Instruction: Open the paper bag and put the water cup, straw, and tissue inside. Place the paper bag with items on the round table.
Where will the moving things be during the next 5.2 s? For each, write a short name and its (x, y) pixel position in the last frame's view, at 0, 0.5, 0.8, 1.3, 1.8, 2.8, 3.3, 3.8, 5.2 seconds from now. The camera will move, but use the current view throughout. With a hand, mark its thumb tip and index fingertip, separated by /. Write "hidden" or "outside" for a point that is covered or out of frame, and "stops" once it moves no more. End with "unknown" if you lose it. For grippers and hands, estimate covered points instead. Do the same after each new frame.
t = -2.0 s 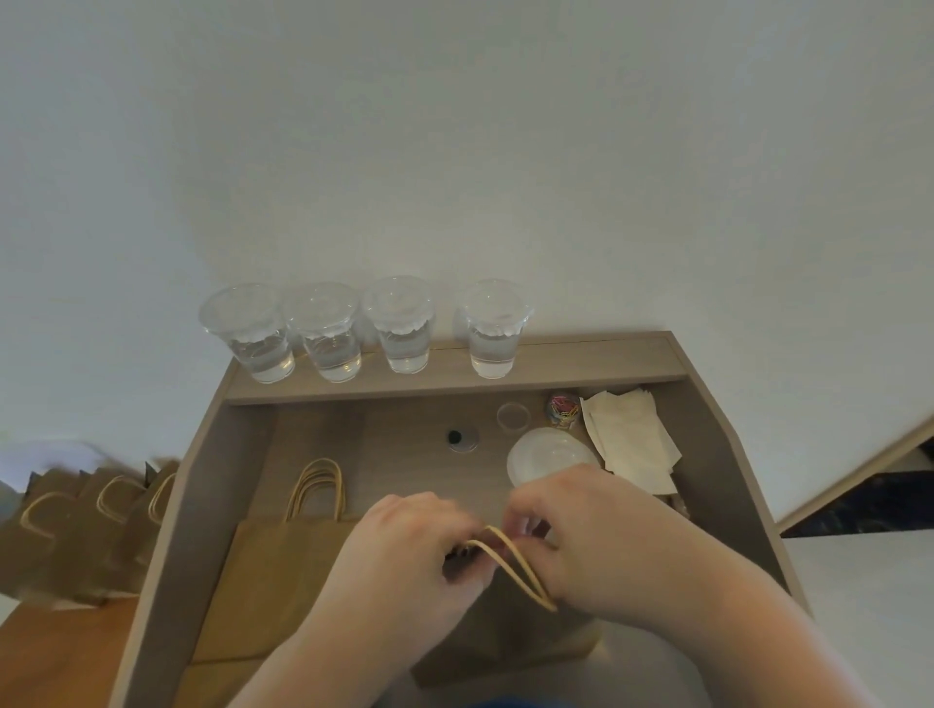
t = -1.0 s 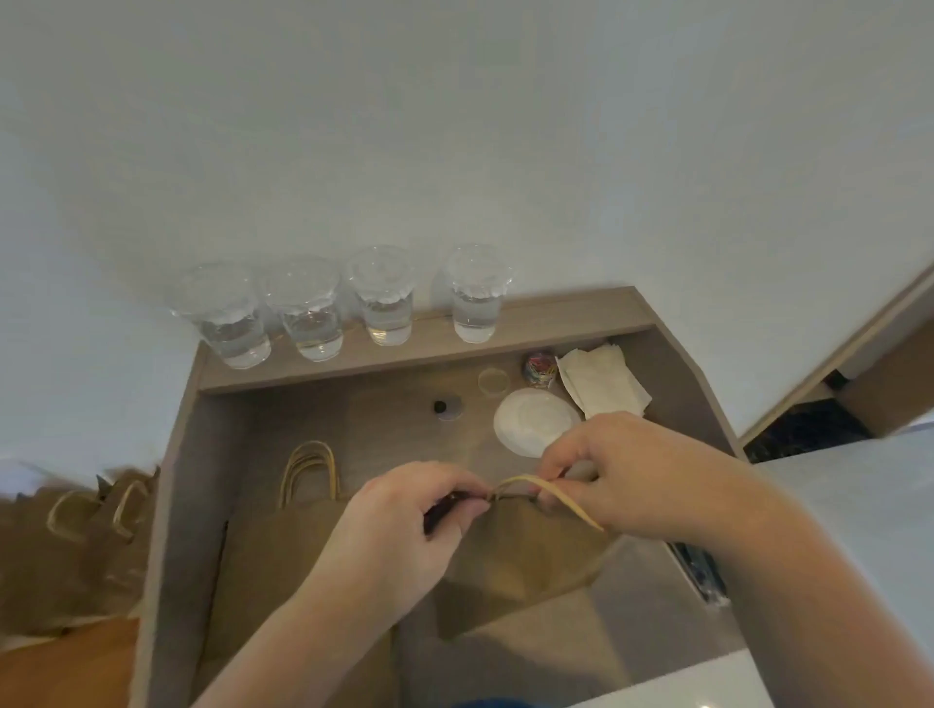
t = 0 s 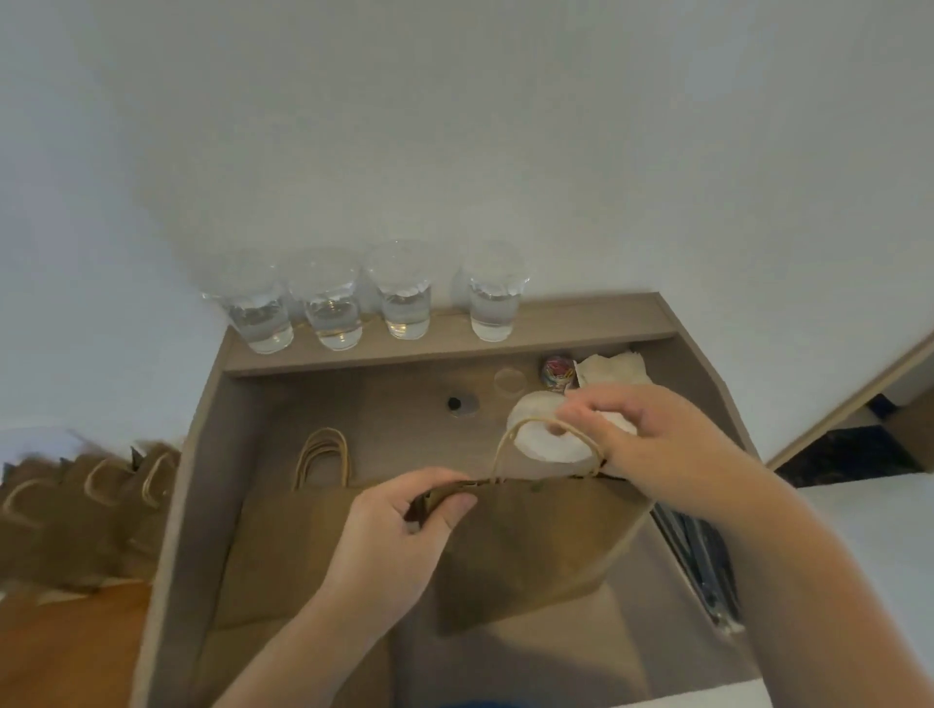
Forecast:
brown paper bag: (528, 545) (589, 504) (549, 616) hidden hidden outside outside outside hidden
left hand: (464, 499)/(476, 486) (480, 493)/(491, 472) (402, 590)/(397, 559) unknown
right hand: (554, 411)/(548, 441) (605, 379)/(587, 401) (546, 392)/(519, 424) unknown

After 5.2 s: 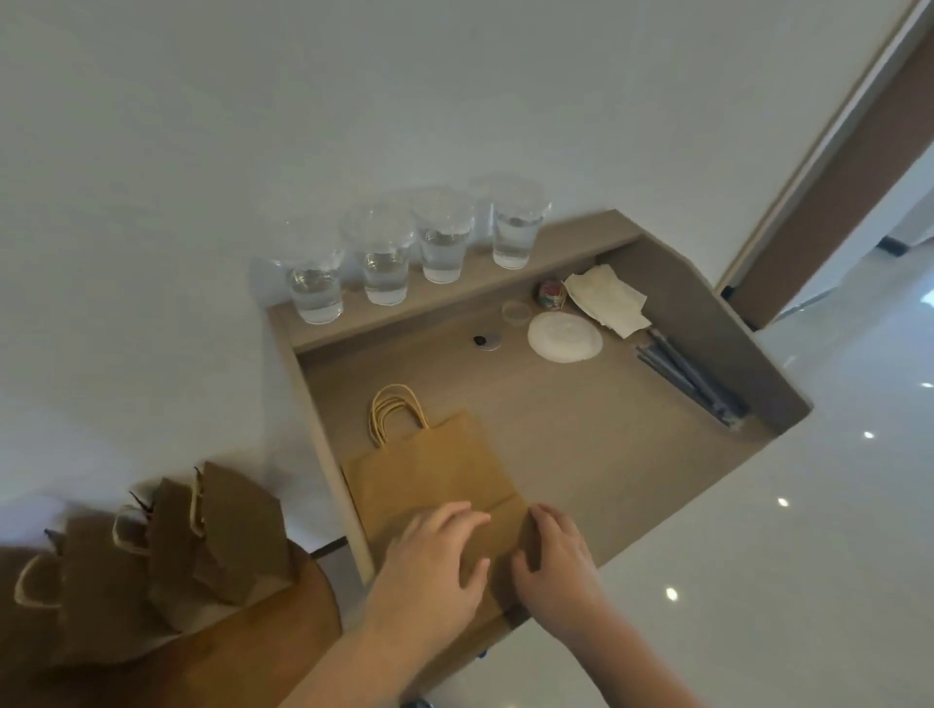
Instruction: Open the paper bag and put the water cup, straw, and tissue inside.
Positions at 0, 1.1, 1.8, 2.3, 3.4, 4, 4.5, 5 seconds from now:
brown paper bag: (435, 504) (675, 288) (902, 155) (813, 211) (722, 297) (771, 241) (757, 249) (746, 317)
lidded plastic water cup: (518, 223) (518, 223) (518, 223) (518, 223) (518, 223) (518, 223) (538, 213) (649, 274)
left hand: (490, 554)/(492, 511) (625, 420)/(616, 436) (649, 303)/(625, 312) (641, 343)/(645, 322) (608, 356)/(630, 355) (604, 386)/(595, 316) (621, 395)/(603, 310) (623, 390)/(611, 355)
right hand: (515, 547)/(534, 509) (565, 361)/(552, 369) (679, 292)/(621, 306) (646, 334)/(626, 312) (602, 325)/(607, 336) (556, 182)/(545, 171) (533, 200)/(532, 160) (698, 281)/(641, 203)

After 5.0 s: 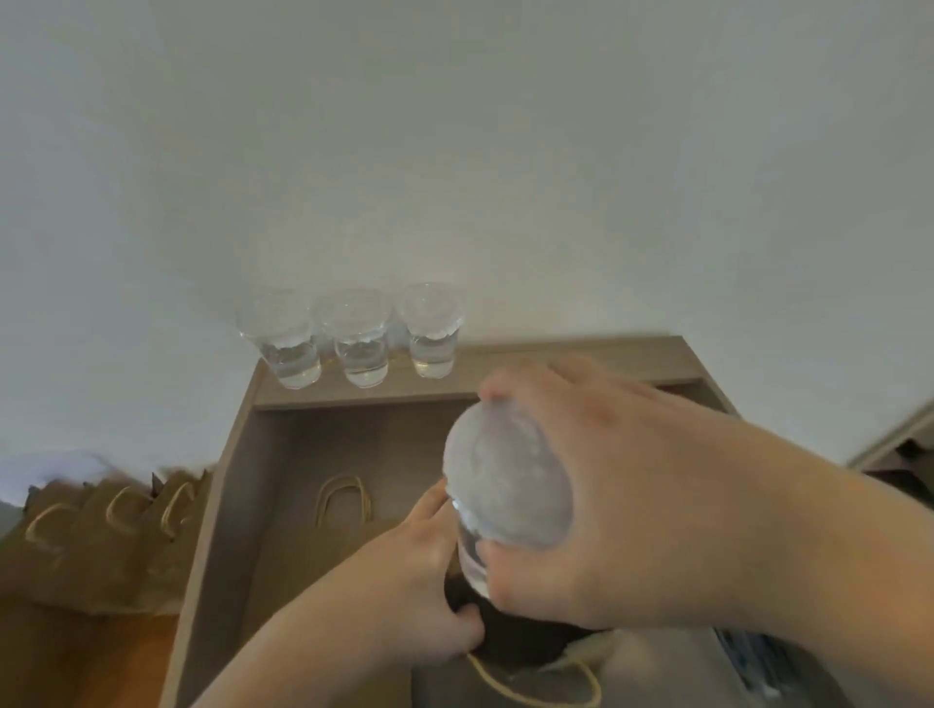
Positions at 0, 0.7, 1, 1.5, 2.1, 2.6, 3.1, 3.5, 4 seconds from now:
brown paper bag: (533, 642) (516, 618) (514, 583) (503, 564) (532, 552) (527, 554) (499, 537) (519, 534) (537, 527)
lidded plastic water cup: (504, 489) (507, 527) (508, 536) (509, 548) stops
wrapped black straw: hidden hidden hidden hidden hidden (671, 548) (565, 481) hidden hidden
left hand: (477, 612)/(508, 548) (456, 604)/(489, 485) (439, 593)/(480, 478) (453, 568)/(478, 460) (487, 615)/(481, 472) (493, 609)/(485, 471) (438, 583)/(452, 455) (442, 583)/(479, 481) (456, 583)/(481, 470)
right hand: (481, 553)/(492, 399) (492, 619)/(482, 522) (494, 586)/(483, 492) (483, 525)/(478, 516) (668, 561)/(676, 562) (669, 575)/(686, 583) (545, 497)/(551, 484) (597, 453)/(577, 439) (617, 448)/(640, 441)

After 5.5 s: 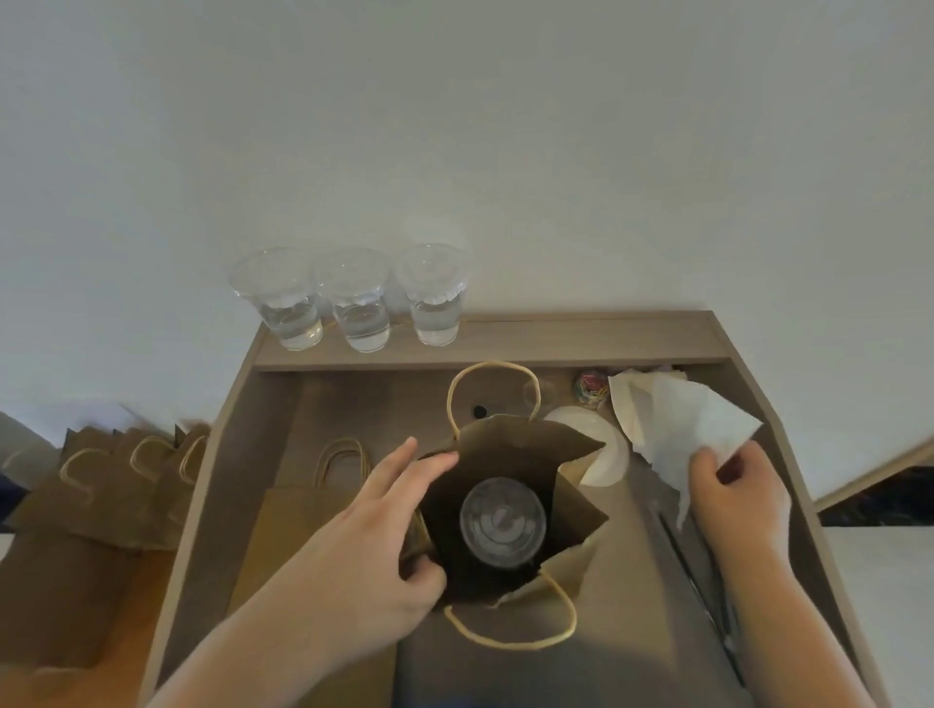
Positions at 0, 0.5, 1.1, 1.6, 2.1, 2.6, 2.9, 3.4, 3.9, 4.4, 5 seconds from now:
brown paper bag: (508, 518) (459, 579) (459, 579) (459, 579) (462, 546) (489, 529) (504, 526) (496, 525) (507, 532) (497, 534) (504, 537)
white tissue: (692, 431) (607, 432) (488, 384) (448, 445) hidden hidden hidden hidden hidden hidden hidden
left hand: (441, 573)/(464, 461) (434, 449)/(465, 400) (463, 415)/(516, 404) (416, 515)/(450, 478) (409, 523)/(441, 493) (408, 582)/(403, 508) (434, 606)/(432, 571) (452, 571)/(455, 538) (462, 500)/(446, 493) (455, 492)/(444, 442) (458, 478)/(468, 464)
right hand: (698, 450)/(700, 457) (713, 393)/(650, 340) (464, 379)/(476, 340) (464, 418)/(455, 476) (435, 493)/(443, 415) (632, 484)/(619, 466) (547, 597)/(561, 557) (554, 562)/(558, 540) (575, 508)/(570, 498) (568, 493)/(557, 432) (557, 490)/(544, 488)

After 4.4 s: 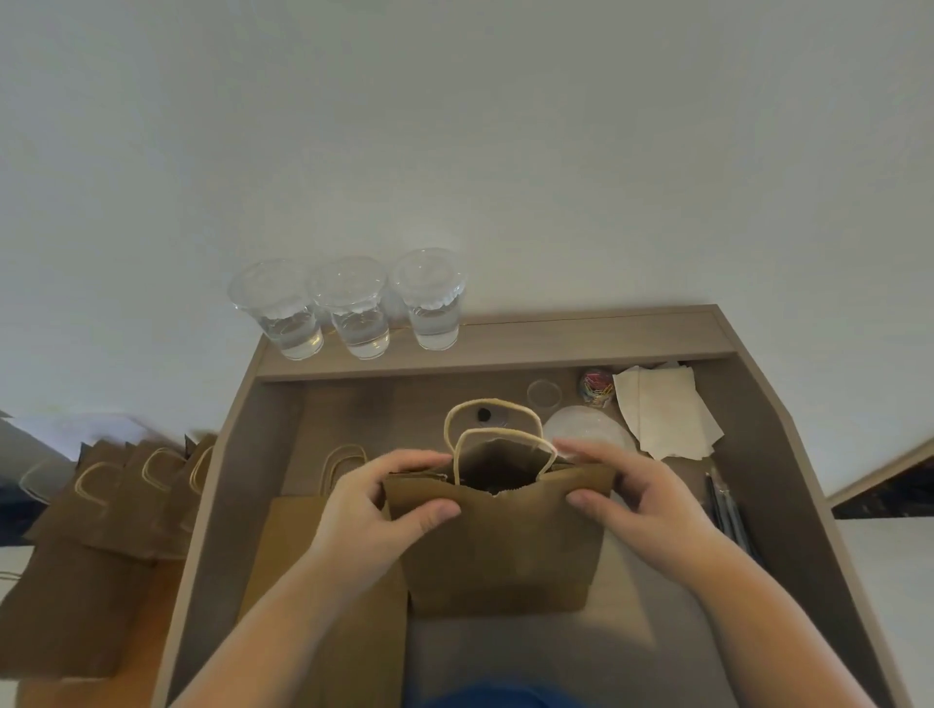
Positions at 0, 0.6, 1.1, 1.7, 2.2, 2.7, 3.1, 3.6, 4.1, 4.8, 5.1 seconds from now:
brown paper bag: (501, 540) (508, 543) (535, 582) (564, 580) (560, 581) (559, 584) (557, 585) (543, 601) stops
red paper clip: hidden hidden hidden hidden hidden hidden hidden (627, 458) (513, 516) (548, 510) (570, 510)
left hand: (454, 500)/(444, 449) (457, 486)/(467, 472) (493, 519)/(512, 514) (523, 522)/(544, 512) (512, 529)/(533, 499) (508, 527)/(530, 497) (512, 530)/(532, 489) (541, 462)/(552, 449) (495, 503)/(504, 545) (537, 521)/(538, 506) (623, 496)/(580, 484)
right hand: (570, 497)/(557, 436) (558, 495)/(546, 493) (583, 513)/(566, 492) (604, 385)/(593, 387) (593, 376)/(601, 388) (613, 378)/(615, 388) (614, 407)/(601, 393) (663, 445)/(648, 431) (523, 536)/(517, 504) (564, 519)/(551, 496) (586, 497)/(579, 457)

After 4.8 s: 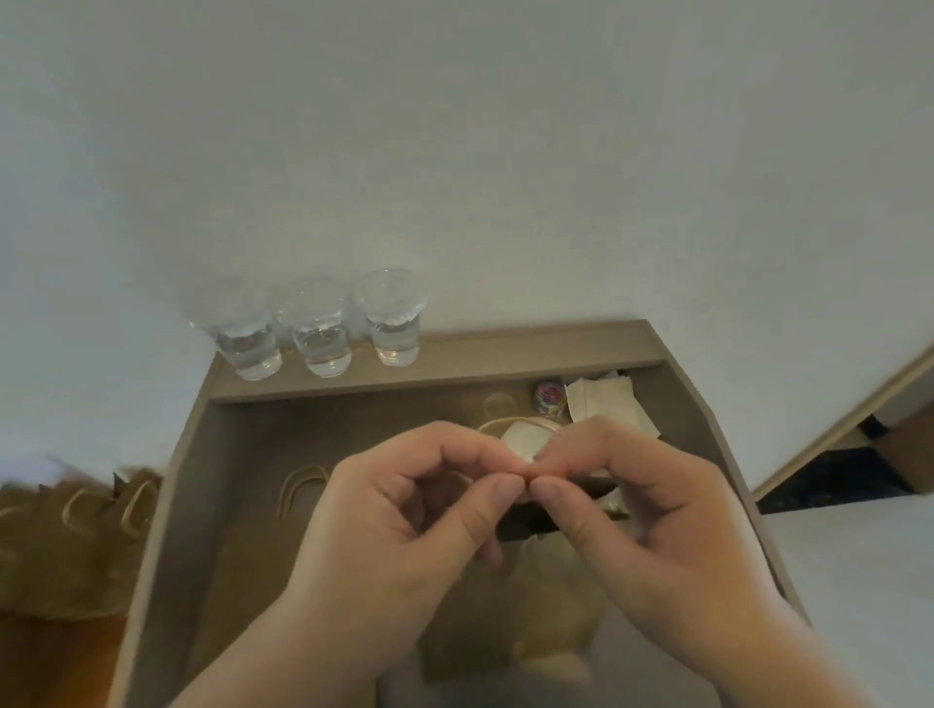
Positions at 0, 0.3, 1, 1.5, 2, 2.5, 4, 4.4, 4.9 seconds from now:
brown paper bag: (511, 606) (511, 606) (511, 606) (515, 586) (513, 585) (509, 601) (512, 591) (498, 586) (453, 666)
red paper clip: (527, 476) (545, 475) (591, 472) hidden hidden hidden (524, 510) (532, 506) (448, 680)
left hand: (520, 483)/(519, 472) (588, 453)/(552, 451) (587, 483)/(563, 461) (566, 521)/(495, 421) (538, 516)/(519, 500) (532, 511)/(531, 502) (454, 545)/(466, 501) (466, 525)/(468, 509) outside
right hand: (541, 481)/(529, 464) (556, 467)/(550, 428) (609, 464)/(590, 473) (672, 402)/(663, 413) (523, 485)/(534, 492) (531, 497)/(528, 507) (580, 545)/(569, 465) (603, 501)/(580, 499) (626, 564)/(542, 572)

